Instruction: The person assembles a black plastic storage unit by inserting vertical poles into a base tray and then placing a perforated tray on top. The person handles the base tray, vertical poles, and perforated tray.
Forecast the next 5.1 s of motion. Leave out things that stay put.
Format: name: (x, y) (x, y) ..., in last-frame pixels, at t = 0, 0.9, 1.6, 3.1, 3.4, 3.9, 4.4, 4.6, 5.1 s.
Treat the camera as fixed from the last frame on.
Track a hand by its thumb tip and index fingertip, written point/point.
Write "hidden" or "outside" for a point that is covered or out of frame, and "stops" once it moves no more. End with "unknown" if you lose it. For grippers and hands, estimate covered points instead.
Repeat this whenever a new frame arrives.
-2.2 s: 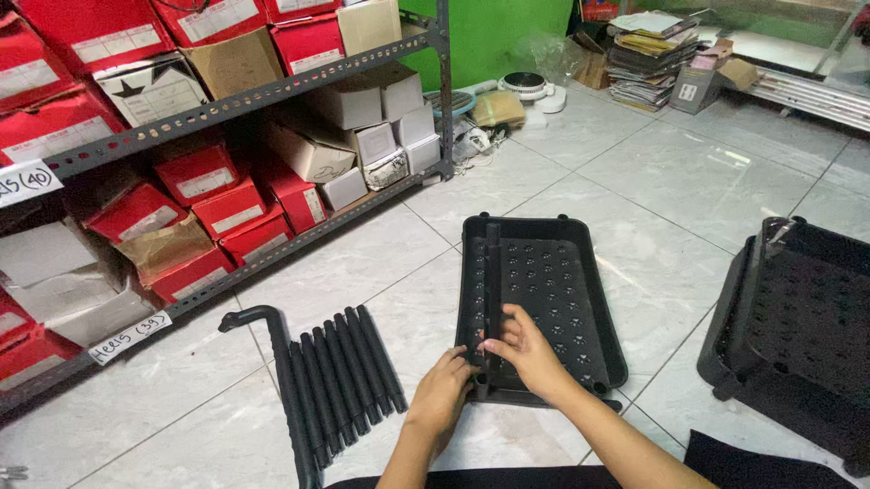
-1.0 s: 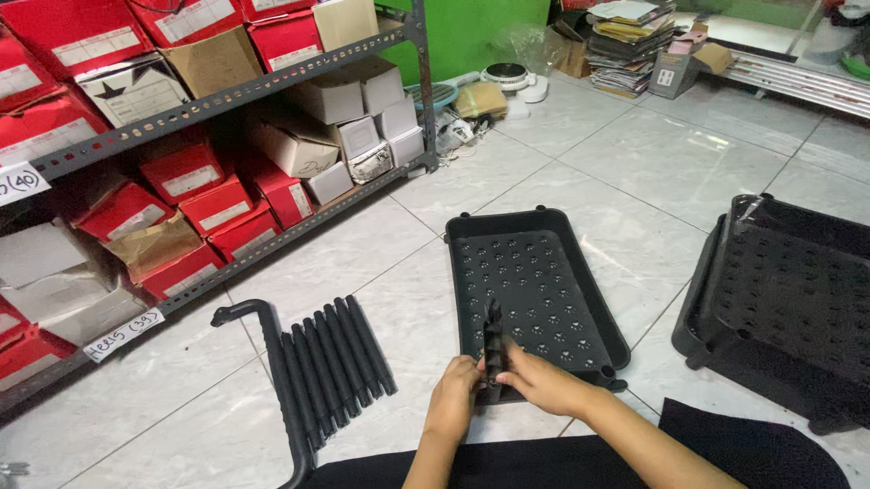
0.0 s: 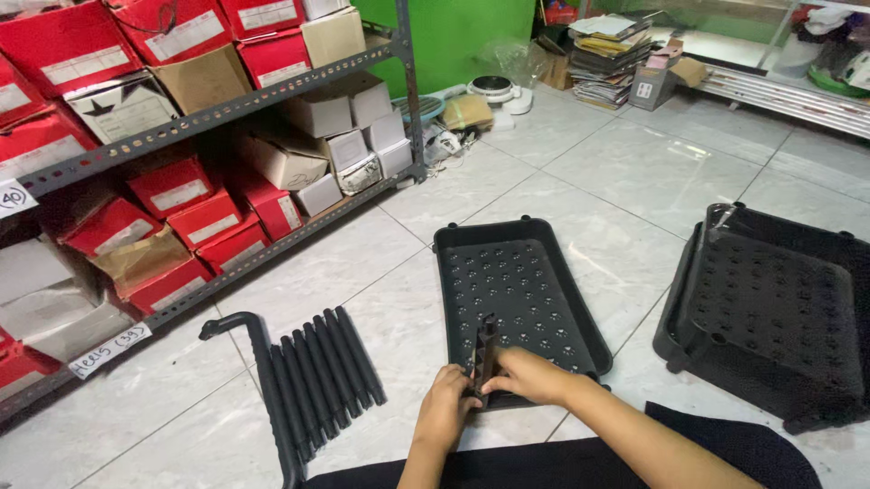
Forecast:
right hand: (483, 390)/(485, 372) (481, 391)/(476, 379) (482, 392)/(473, 383) (462, 357)/(477, 366) (464, 337)/(474, 358) (461, 370)/(478, 372) (462, 355)/(480, 367) (466, 342)/(476, 363) (458, 360)/(476, 369)

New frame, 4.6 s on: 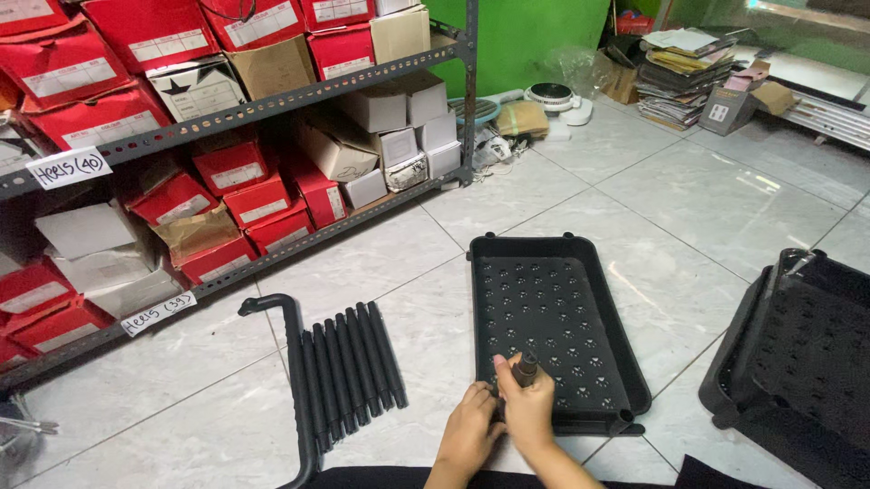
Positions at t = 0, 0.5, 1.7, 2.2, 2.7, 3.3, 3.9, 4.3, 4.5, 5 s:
black plastic pole: (387, 353) (387, 353) (387, 353) (387, 353) (387, 353) (387, 353) (388, 357) (392, 351) (394, 340) (405, 314)
left hand: (502, 431)/(498, 404) (505, 429)/(498, 401) (507, 429)/(499, 406) (510, 431)/(499, 407) (484, 411)/(475, 376) (385, 383)/(378, 366) (383, 393)/(367, 366) (390, 380)/(376, 363) (392, 371)/(381, 354) (411, 372)/(394, 344)
right hand: (498, 359)/(506, 382) (488, 377)/(505, 389) (504, 351)/(503, 371) (490, 362)/(510, 383) (516, 402)/(546, 386) (412, 388)/(427, 368) (393, 372)/(405, 352) (397, 367)/(405, 350) (399, 359)/(404, 340) (402, 346)/(415, 320)

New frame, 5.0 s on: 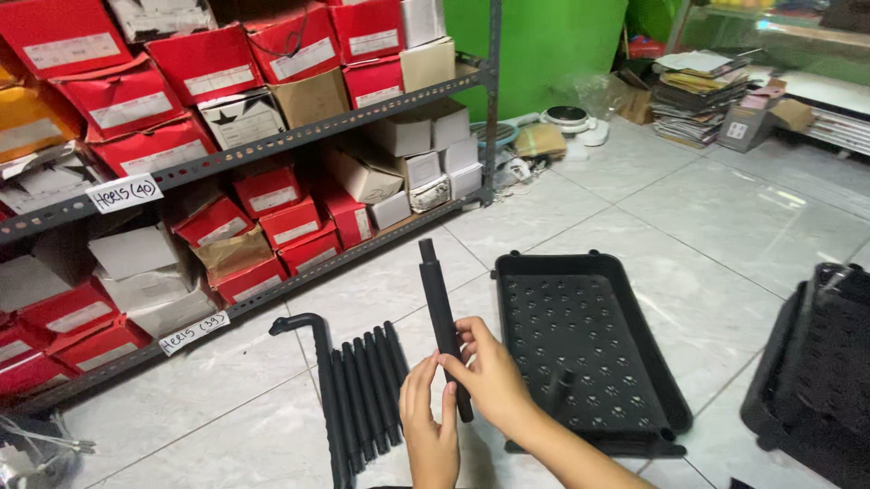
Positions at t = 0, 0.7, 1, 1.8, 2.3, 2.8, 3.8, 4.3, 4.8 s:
black perforated plastic tray: (585, 349) (585, 349) (585, 349) (572, 340) stops
black plastic pole: (446, 329) (663, 319) (685, 348) (695, 370) (685, 383) (678, 391) (690, 392) (679, 388) (678, 392)
left hand: (451, 385)/(434, 359) (637, 423)/(633, 381) (654, 428)/(652, 392) (628, 429)/(625, 422) (625, 426)/(624, 422) stops
right hand: (443, 360)/(453, 335) (635, 353)/(634, 316) (658, 374)/(657, 341) (679, 403)/(666, 368) (677, 412)/(660, 380) (666, 416)/(658, 390) (670, 399)/(650, 393) (644, 372)/(665, 394) (642, 375)/(660, 394)

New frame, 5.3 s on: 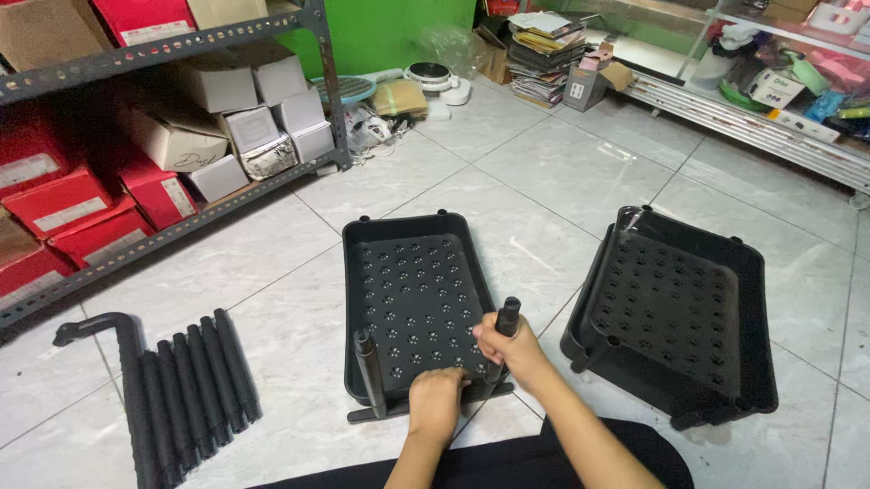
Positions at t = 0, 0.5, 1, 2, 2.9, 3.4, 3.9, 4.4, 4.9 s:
black plastic pole: (500, 342) (499, 341) (503, 342) (496, 351) (498, 352) (492, 355) (493, 348) (497, 354) (419, 365)
right hand: (475, 332)/(495, 345) (479, 317)/(487, 336) (485, 351)/(512, 347) (483, 338)/(501, 349) (493, 322)/(494, 346) (479, 337)/(483, 338) (478, 339)/(505, 343) (482, 328)/(501, 348) (506, 403)/(495, 350)

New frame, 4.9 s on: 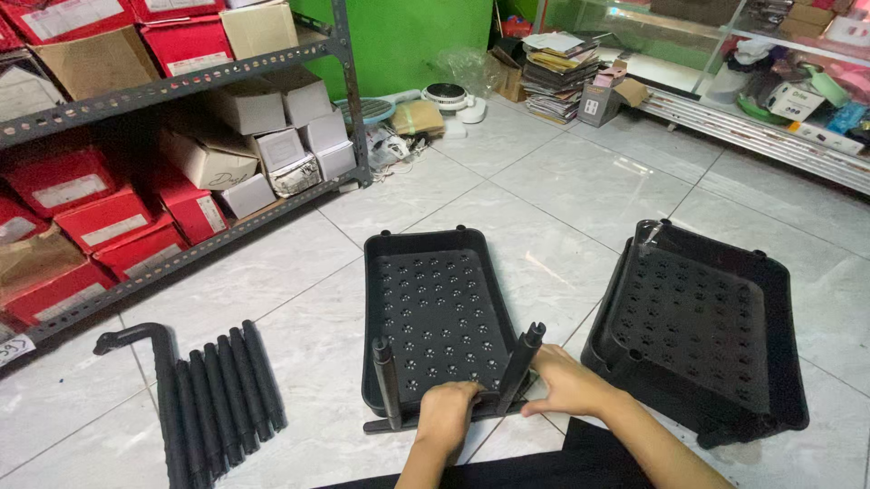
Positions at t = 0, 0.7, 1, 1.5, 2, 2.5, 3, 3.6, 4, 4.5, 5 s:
left hand: (468, 397)/(480, 390) (456, 397)/(458, 393) (423, 392)/(434, 389) (477, 431)/(483, 414) (472, 413)/(470, 378) (411, 420)/(421, 394) (441, 382)/(448, 365) (406, 383)/(426, 369) (396, 386)/(412, 367) (455, 376)/(467, 367) (411, 373)/(428, 362)
right hand: (525, 414)/(513, 361) (493, 411)/(487, 386) (463, 410)/(464, 391) (489, 379)/(479, 353) (483, 377)/(479, 357) (443, 396)/(439, 378) (481, 359)/(483, 345) (462, 374)/(472, 369) (451, 377)/(459, 371) (513, 377)/(517, 372) (477, 390)/(475, 384)

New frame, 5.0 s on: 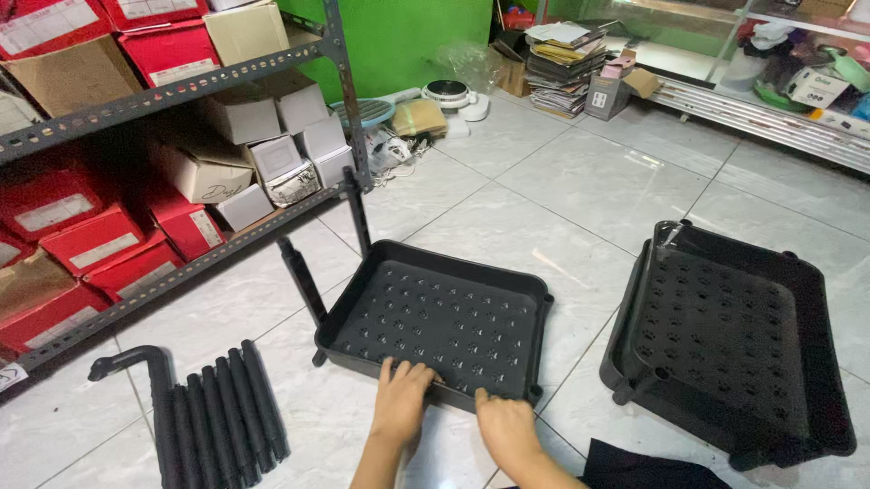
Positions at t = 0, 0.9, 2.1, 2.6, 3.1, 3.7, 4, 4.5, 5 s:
black perforated plastic tray: (438, 323) (437, 323) (461, 320) stops
black plastic pole: (265, 398) (265, 398) (265, 398) (265, 398) (265, 398) (265, 398) (268, 398) (279, 373) (384, 336)
left hand: (416, 391)/(435, 379) (500, 423)/(489, 416) (420, 427)/(420, 416) (378, 429)/(382, 405) (244, 455)/(240, 438) (265, 447)/(247, 422) (271, 444)/(252, 420) (291, 437)/(272, 397) (374, 435)/(355, 392)
right hand: (487, 406)/(485, 400) (521, 391)/(513, 373) (458, 413)/(466, 400) (421, 399)/(415, 387) (292, 427)/(298, 411) (273, 420)/(286, 398) (275, 422)/(286, 403) (287, 399)/(300, 380) (389, 378)/(398, 355)

